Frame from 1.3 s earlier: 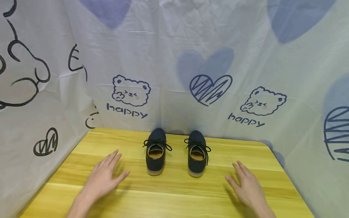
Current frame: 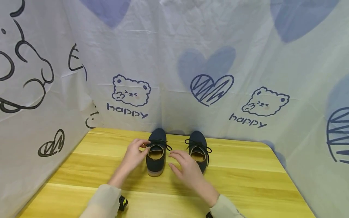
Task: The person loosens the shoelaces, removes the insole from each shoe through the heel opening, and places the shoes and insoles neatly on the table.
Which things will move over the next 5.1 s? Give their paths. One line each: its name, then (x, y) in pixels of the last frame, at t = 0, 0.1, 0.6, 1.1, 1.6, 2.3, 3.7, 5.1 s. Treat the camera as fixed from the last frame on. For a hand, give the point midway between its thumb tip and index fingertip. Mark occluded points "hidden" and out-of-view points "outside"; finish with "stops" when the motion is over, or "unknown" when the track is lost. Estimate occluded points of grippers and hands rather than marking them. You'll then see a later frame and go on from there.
dark navy lace-up shoe: (156, 152) (156, 152) (156, 152) (157, 154) (160, 164) (167, 180) (173, 185) (172, 187)
left hand: (150, 144) (151, 144) (151, 145) (152, 148) (156, 158) (164, 162) (164, 176) (163, 177)
right hand: (168, 157) (164, 158) (154, 159) (155, 162) (162, 173) (183, 186) (184, 161) (168, 171)

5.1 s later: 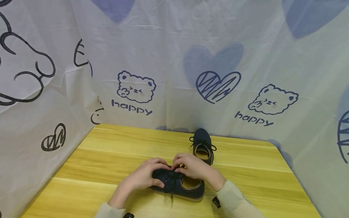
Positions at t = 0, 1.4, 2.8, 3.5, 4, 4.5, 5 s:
right hand: (173, 168) (175, 164) (180, 160) (183, 157) (184, 156) (186, 155) (187, 155)

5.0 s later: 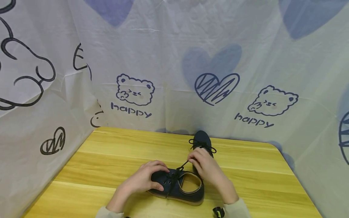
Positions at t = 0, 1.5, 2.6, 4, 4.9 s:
right hand: (187, 157) (192, 154) (197, 152) (205, 149) (214, 153)

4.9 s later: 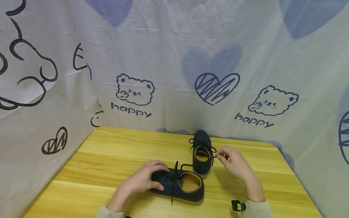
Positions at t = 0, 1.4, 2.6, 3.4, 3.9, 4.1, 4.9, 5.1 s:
right hand: (214, 153) (206, 147) (177, 165) (172, 170) (179, 176) (183, 183) (200, 205) (202, 207)

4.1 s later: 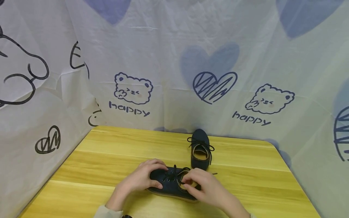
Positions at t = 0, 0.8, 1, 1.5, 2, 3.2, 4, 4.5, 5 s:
right hand: (182, 181) (199, 202) (200, 205) (198, 203) (186, 182) (173, 172) (174, 168) (176, 164) (172, 166)

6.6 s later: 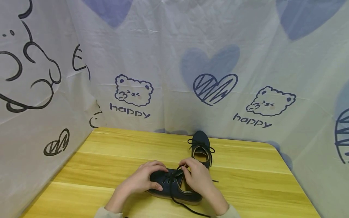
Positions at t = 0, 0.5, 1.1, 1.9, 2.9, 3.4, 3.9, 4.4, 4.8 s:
right hand: (179, 163) (172, 166) (172, 172) (181, 163) (176, 164) (172, 173) (173, 171) (181, 162) (187, 163)

